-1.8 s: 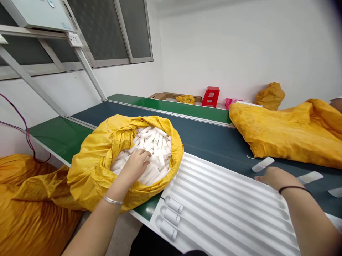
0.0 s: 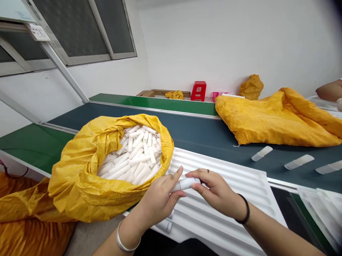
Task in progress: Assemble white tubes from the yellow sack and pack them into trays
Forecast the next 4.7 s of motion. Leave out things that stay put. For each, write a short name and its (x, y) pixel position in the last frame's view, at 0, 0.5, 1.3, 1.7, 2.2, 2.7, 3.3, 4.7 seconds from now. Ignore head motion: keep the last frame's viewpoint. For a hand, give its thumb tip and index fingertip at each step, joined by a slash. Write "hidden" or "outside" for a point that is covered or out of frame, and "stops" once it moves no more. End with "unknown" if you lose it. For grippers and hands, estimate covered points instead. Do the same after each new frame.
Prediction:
white tube: hidden (232, 147) (241, 152) stops
white tube: hidden hidden (160, 165) (171, 177) (178, 181) (181, 183) (230, 145) (239, 149)
white printed tube cap: (190, 183) (228, 152) (237, 156) stops
white printed tube cap: (165, 211) (165, 211) (170, 199) (186, 175) (196, 179) (195, 182) (225, 149) (235, 153)
white printed tube cap: (165, 225) (165, 225) (165, 225) (165, 225) (165, 225) (165, 225) (165, 225) (191, 178)
left hand: (182, 194)/(184, 167) (141, 159)/(143, 158) (160, 170)/(161, 161) (172, 185)/(176, 175) (179, 187)/(185, 177) (188, 195)/(191, 167) (138, 153)/(139, 150) (180, 185)/(182, 185)
right hand: (192, 187)/(184, 179) (228, 151)/(231, 152) (171, 203)/(170, 196) (195, 178)/(186, 170) (201, 182)/(194, 171) (194, 190)/(187, 178) (226, 150)/(231, 151) (198, 181)/(188, 172)

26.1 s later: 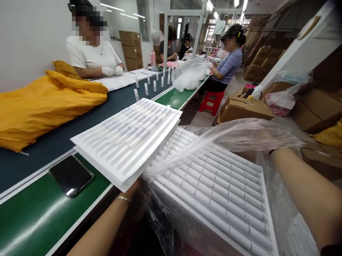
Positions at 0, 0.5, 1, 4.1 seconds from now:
large clear plastic bag: (230, 153) (215, 138) (211, 147) (226, 138)

